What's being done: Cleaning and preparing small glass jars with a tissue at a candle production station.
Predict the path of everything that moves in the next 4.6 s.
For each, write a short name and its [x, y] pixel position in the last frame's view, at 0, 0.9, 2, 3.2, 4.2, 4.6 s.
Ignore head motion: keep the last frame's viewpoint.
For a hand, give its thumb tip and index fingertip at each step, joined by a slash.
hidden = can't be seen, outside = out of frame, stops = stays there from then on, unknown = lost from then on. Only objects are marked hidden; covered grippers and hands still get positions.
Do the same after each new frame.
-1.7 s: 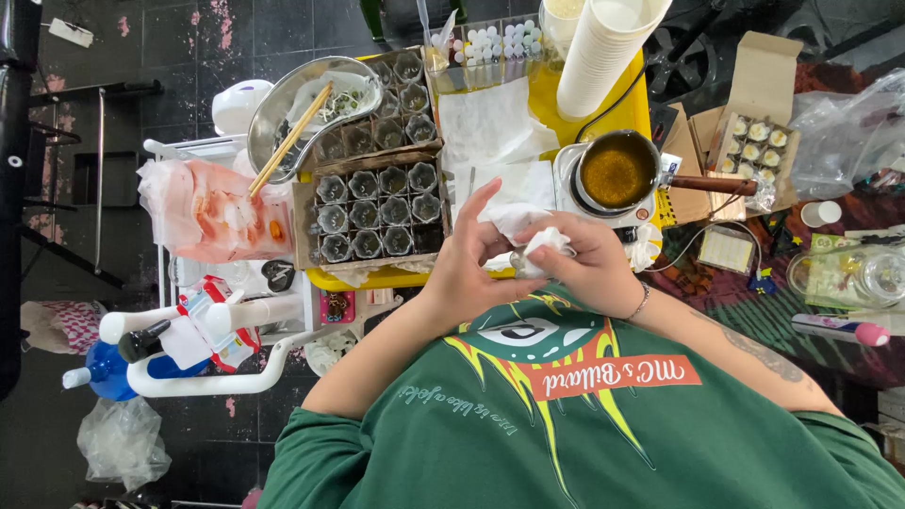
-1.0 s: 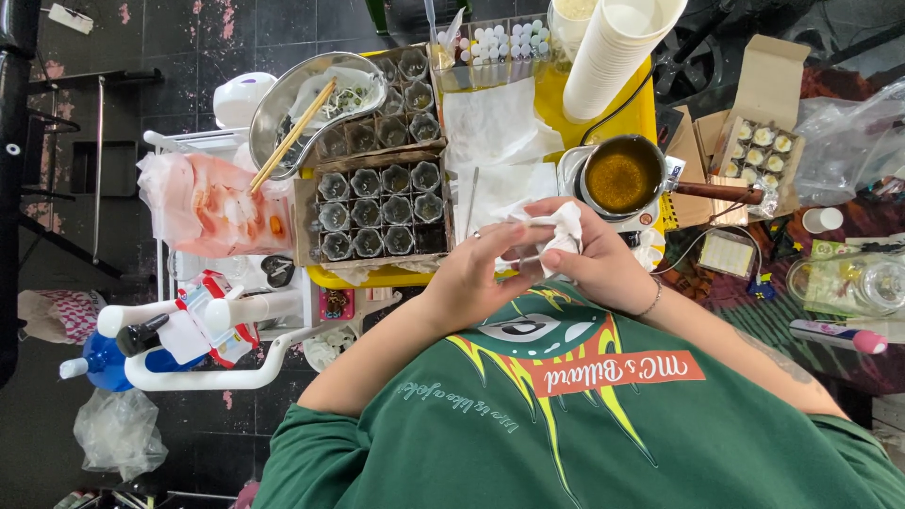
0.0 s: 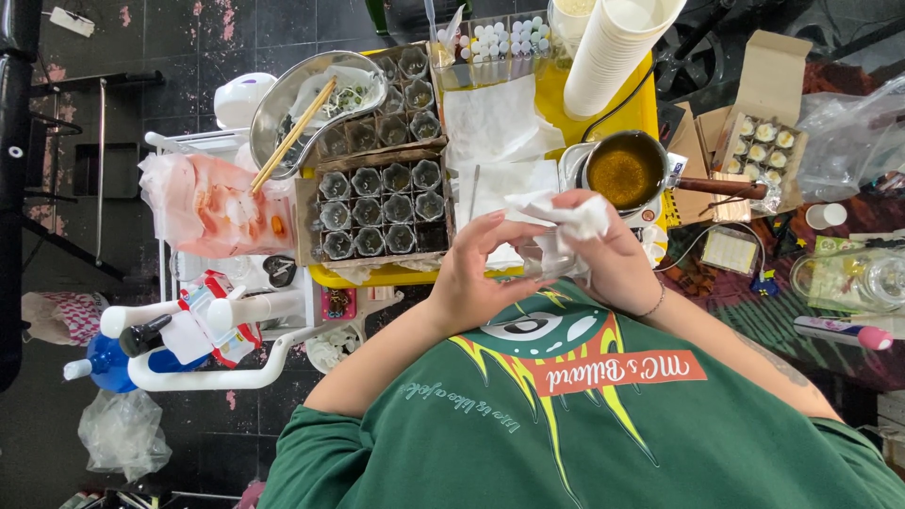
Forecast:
white tissue: [574, 221] [577, 240] [576, 263] [544, 247] [549, 257] [550, 257]
small faceted glass jar: [549, 252] [551, 265] [514, 243] [428, 226] stops
left hand: [546, 286]/[505, 218] [541, 282]/[540, 242] [507, 265]/[482, 183] [447, 232]/[413, 195] [408, 191]/[376, 174] [412, 191]/[381, 171]
right hand: [570, 235]/[558, 204] [576, 260]/[553, 204] [574, 262]/[593, 244] [543, 242]/[530, 226] [554, 252]/[546, 235] [555, 253]/[544, 238]

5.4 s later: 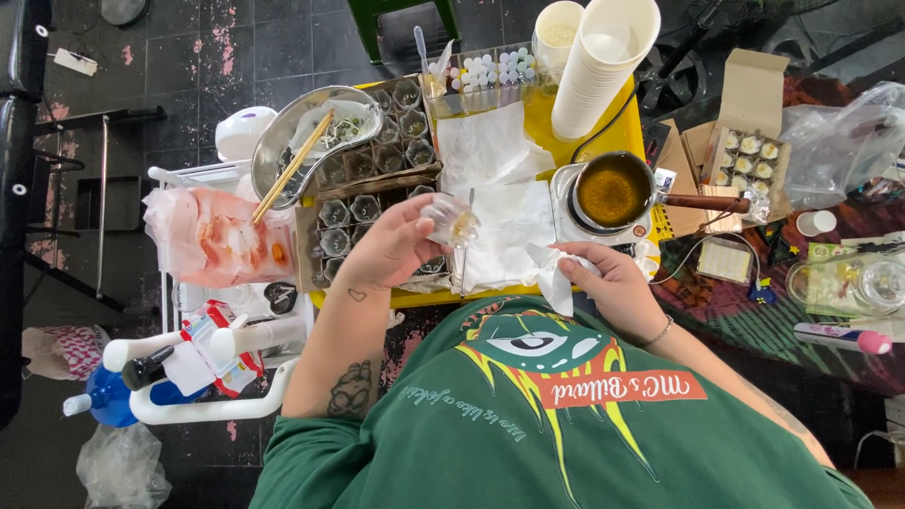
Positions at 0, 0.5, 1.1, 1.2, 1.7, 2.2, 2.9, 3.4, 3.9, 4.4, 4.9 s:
white tissue: [554, 274] [592, 305] [615, 279] [613, 278] [611, 278] [605, 278] [608, 288] [613, 296] [617, 288] [604, 283] [595, 290]
small faceted glass jar: [451, 223] [539, 218] [602, 213] [601, 213] [591, 215] [591, 224] [559, 202] [555, 203] [557, 211] [565, 210] [576, 205]
left hand: [425, 221]/[458, 208] [526, 246]/[527, 196] [593, 240]/[588, 200] [589, 240]/[585, 198] [570, 240]/[575, 199] [566, 248]/[583, 211] [545, 209]/[535, 192] [543, 207]/[532, 195] [535, 202]/[548, 195] [543, 209]/[547, 191] [565, 222]/[555, 189]
right hand: [568, 266]/[552, 253] [581, 293]/[581, 294] [605, 266]/[620, 201] [605, 263]/[616, 202] [605, 257]/[610, 198] [598, 260]/[598, 212] [611, 271]/[604, 205] [616, 270]/[611, 220] [613, 271]/[622, 220] [591, 261]/[595, 196] [586, 272]/[594, 208]

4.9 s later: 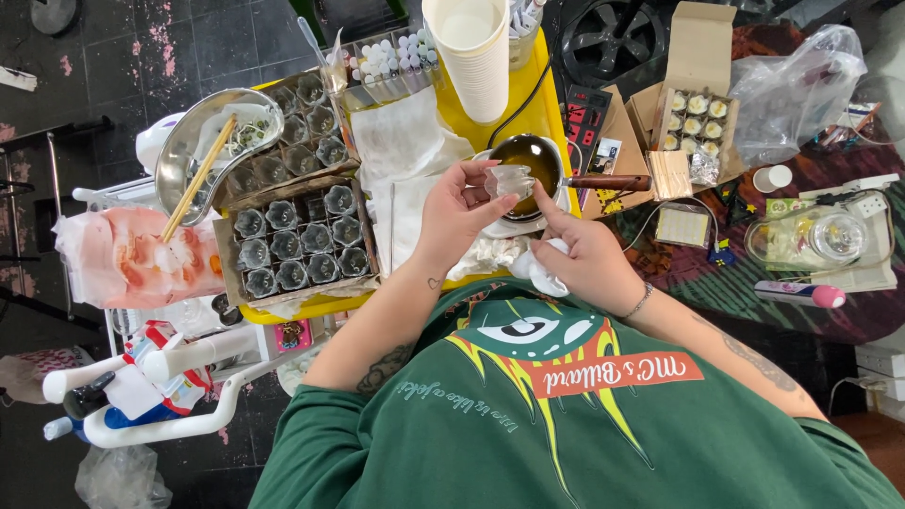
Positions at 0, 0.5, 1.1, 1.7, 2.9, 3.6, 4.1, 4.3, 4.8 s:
white tissue: [544, 267] [553, 265] [576, 261] [583, 264] [484, 221] [516, 217] [499, 227] [478, 218] [500, 220]
small faceted glass jar: [509, 184] [516, 193] [491, 187] [487, 198] [447, 222] [443, 222] [446, 224] [449, 222] [469, 218]
left hand: [508, 202]/[496, 168] [518, 217]/[504, 173] [492, 207]/[476, 171] [481, 213]/[476, 180] [451, 244]/[433, 207] [434, 241]/[436, 200] [424, 218]/[457, 206] [426, 211]/[459, 205] [460, 219]/[475, 199]
right hand: [533, 250]/[535, 184] [545, 243]/[544, 178] [588, 247]/[567, 191] [575, 244]/[573, 213] [469, 222]/[467, 208] [512, 204]/[505, 203] [534, 216]/[495, 193] [497, 235]/[472, 198] [502, 225]/[485, 205]

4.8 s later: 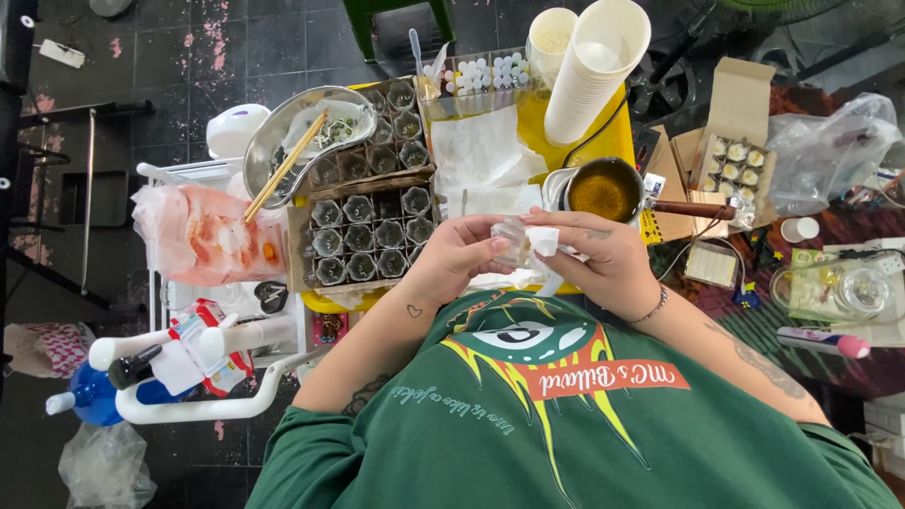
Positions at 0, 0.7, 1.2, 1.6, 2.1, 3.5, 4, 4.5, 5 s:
white tissue: [544, 250] [579, 221] [596, 226] [536, 234] [528, 248] [537, 229] [546, 225] [546, 237] [552, 249]
small faceted glass jar: [511, 243] [536, 242] [532, 242] [520, 235] [509, 237] [515, 248] [531, 248] stops
left hand: [500, 242]/[514, 225] [533, 259]/[524, 219] [533, 272]/[522, 222] [533, 253]/[518, 212] [524, 257]/[512, 211] [531, 270]/[524, 221] [533, 274]/[528, 222] [537, 271]/[528, 226] [519, 273]/[512, 204]
right hand: [545, 255]/[532, 234] [587, 194]/[585, 178] [610, 234]/[592, 208] [548, 244]/[539, 209] [538, 263]/[523, 244] [527, 258]/[522, 237] [569, 222]/[552, 217] [535, 259]/[536, 246] [564, 233]/[546, 222]

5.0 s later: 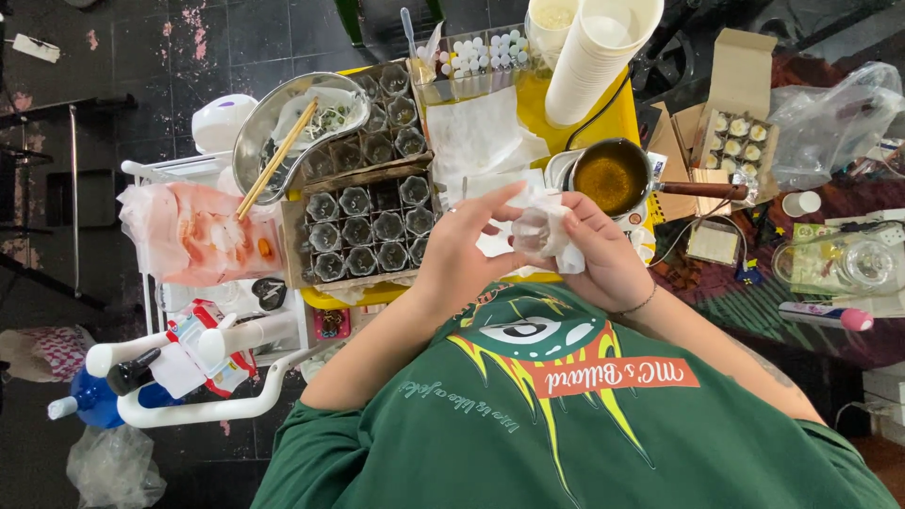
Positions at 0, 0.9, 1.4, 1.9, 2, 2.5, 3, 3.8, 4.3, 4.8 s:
white tissue: [560, 233] [569, 225] [573, 228] [545, 226] [536, 225] [529, 245] [543, 244] [549, 247] [562, 254] [546, 254]
small faceted glass jar: [534, 232] [531, 238] [527, 243] [524, 259] [510, 260] [374, 197] [380, 193] stops
small faceted glass jar: [387, 226] [387, 226] [387, 226] [387, 226] [387, 226] [387, 226] [387, 226] [387, 226] [385, 220] [418, 214]
left hand: [528, 258]/[519, 187] [549, 255]/[531, 211] [530, 270]/[524, 216] [528, 284]/[524, 232] [512, 284]/[506, 235] [394, 211]/[367, 184] [393, 208]/[365, 184] [397, 238]/[369, 227] [400, 238]/[369, 224] [403, 220]/[413, 202]
right hand: [572, 215]/[553, 205] [558, 245]/[557, 239] [577, 241]/[571, 242] [551, 234]/[550, 240] [543, 234]/[539, 235] [535, 246]/[530, 248] [544, 245]/[540, 246] [550, 243]/[541, 243] [557, 244]/[550, 245] [553, 249]/[552, 260]

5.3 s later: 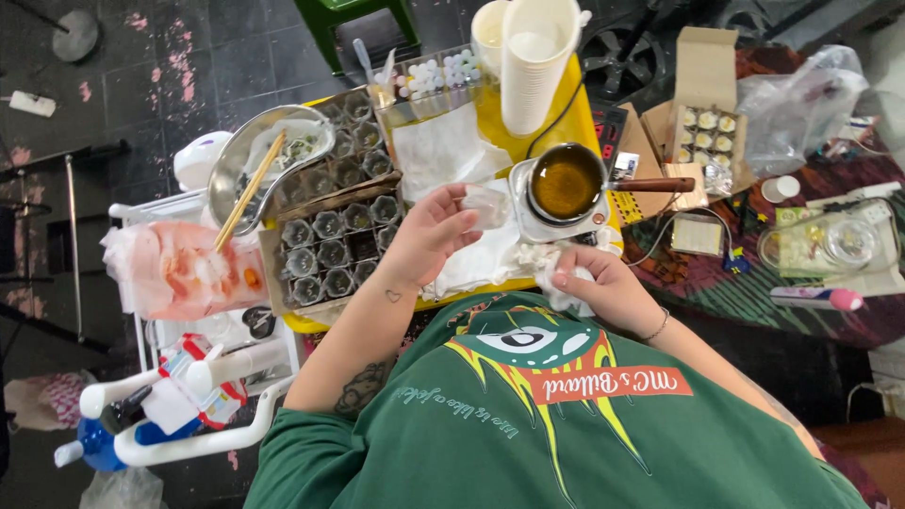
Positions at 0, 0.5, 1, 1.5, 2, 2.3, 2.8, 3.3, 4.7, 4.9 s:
white tissue: [561, 284] [577, 263] [579, 257] [568, 255] [580, 256] [581, 254] [566, 254] hidden hidden hidden
small faceted glass jar: [484, 206] [559, 194] [557, 195] [553, 200] [555, 196] [547, 184] [550, 181] [552, 184] [547, 189] [548, 192]
left hand: [469, 214]/[473, 192] [557, 213]/[537, 186] [553, 214]/[535, 185] [545, 225]/[534, 187] [545, 217]/[532, 187] [522, 178]/[524, 179] [526, 178]/[526, 178] [527, 177]/[529, 185] [524, 181]/[525, 185] [529, 186]/[527, 187]
right hand: [558, 280]/[560, 282] [559, 265]/[585, 194] [564, 247]/[578, 191] [556, 250]/[571, 186] [568, 241]/[577, 188] [571, 242]/[581, 188] [560, 245]/[574, 184] [564, 239]/[574, 182] [576, 231]/[576, 188] [572, 227]/[570, 184]

